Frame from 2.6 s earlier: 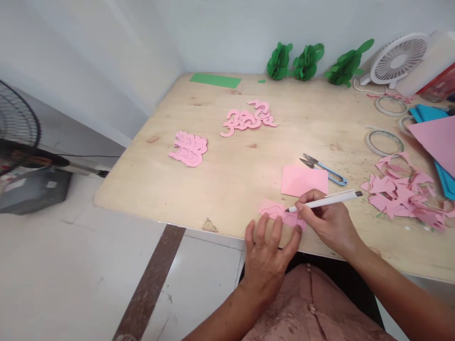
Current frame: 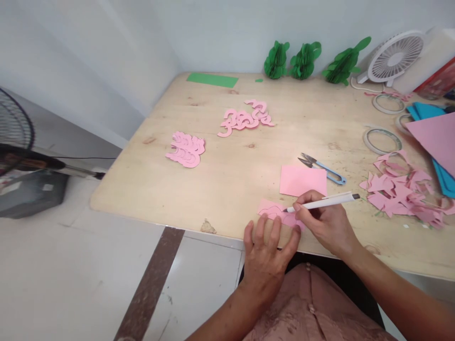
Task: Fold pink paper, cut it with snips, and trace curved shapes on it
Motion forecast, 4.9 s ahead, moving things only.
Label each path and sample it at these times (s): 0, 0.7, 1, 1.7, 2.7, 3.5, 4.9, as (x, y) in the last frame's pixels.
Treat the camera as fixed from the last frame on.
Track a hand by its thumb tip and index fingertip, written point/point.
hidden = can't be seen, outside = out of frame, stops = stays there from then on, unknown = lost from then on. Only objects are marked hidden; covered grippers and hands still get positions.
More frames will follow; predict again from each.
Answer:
white pen: (321, 203) (323, 203) (320, 203) (325, 202) (332, 203) (364, 229) (354, 232)
right hand: (295, 205)/(297, 209) (295, 204)/(298, 209) (294, 206)/(296, 210) (297, 203)/(298, 207) (304, 203)/(306, 208) (325, 223)/(326, 230) (319, 225)/(319, 230)

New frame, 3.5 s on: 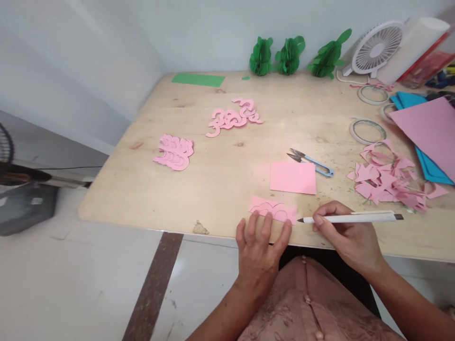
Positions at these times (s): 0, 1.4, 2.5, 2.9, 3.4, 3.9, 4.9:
white pen: (350, 219) (342, 222) (341, 224) (343, 221) (340, 222) (341, 221) (340, 217)

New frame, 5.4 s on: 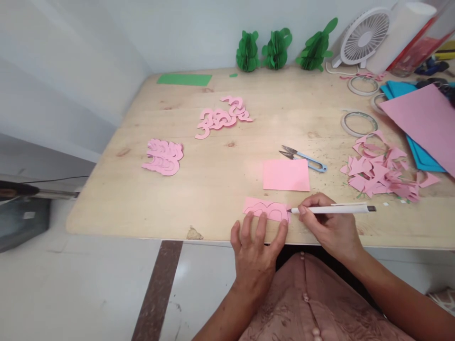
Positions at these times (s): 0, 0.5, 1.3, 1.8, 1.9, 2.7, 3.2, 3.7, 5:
white pen: (331, 209) (326, 238) (326, 222) (319, 232) (319, 231) (319, 231) (339, 208) (333, 209) (328, 208)
right hand: (301, 207)/(302, 213) (299, 223)/(286, 212) (295, 214)/(286, 207) (292, 219)/(280, 212) (292, 220)/(281, 213) (292, 219)/(279, 211) (303, 205)/(299, 209) (300, 207)/(298, 216) (297, 204)/(295, 211)

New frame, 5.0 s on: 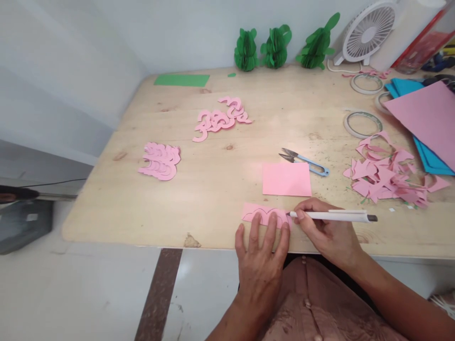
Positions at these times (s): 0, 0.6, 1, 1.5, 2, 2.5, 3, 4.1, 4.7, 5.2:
white pen: (331, 216) (330, 214) (327, 213) (323, 211) (322, 208) (340, 223) (329, 220) (323, 259) stops
left hand: (278, 246)/(287, 226) (278, 246)/(286, 227) (278, 245)/(286, 226) (278, 247)/(287, 227) (277, 246)/(286, 226) (277, 245)/(287, 227) (277, 245)/(287, 225) (279, 245)/(288, 224) (271, 254)/(280, 235) (271, 253)/(281, 234)
right hand: (298, 212)/(296, 219) (297, 210)/(295, 217) (295, 210)/(293, 216) (293, 207)/(290, 214) (292, 206)/(290, 212) (303, 216)/(297, 216) (298, 215)/(294, 217) (298, 233)/(284, 218) stops

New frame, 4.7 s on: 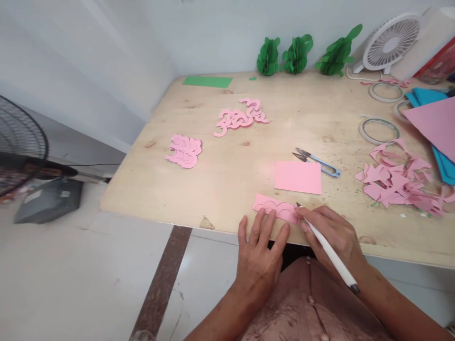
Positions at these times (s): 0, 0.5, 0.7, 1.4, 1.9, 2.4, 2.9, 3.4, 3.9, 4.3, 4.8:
white pen: (328, 248) (328, 248) (328, 248) (329, 248) (329, 248) (329, 248) (329, 247) (328, 247) (342, 228) (323, 214) (320, 215)
right hand: (305, 225)/(294, 212) (304, 224)/(293, 208) (305, 224)/(293, 208) (306, 225)/(293, 212) (305, 224)/(294, 211) (305, 223)/(295, 212) (305, 223)/(296, 210) (305, 224)/(295, 210) (304, 218)/(294, 214) (293, 215)/(291, 218) (292, 214)/(290, 217)

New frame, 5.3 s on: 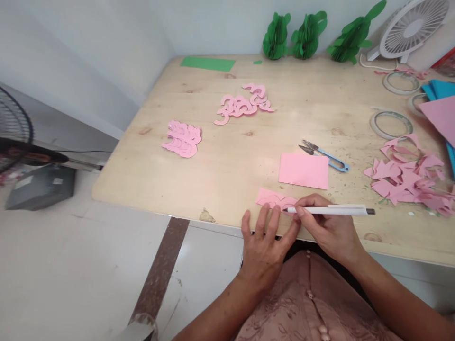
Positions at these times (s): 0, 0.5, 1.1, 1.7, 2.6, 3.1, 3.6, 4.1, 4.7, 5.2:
white pen: (328, 210) (329, 211) (331, 211) (334, 215) (332, 218) (336, 218) (340, 224) (342, 228) (342, 224) (342, 224)
right hand: (299, 208)/(296, 213) (299, 209)/(296, 213) (300, 207)/(296, 212) (303, 207)/(299, 208) (301, 210)/(296, 211) (304, 208)/(301, 209) (307, 210)/(304, 212) stops

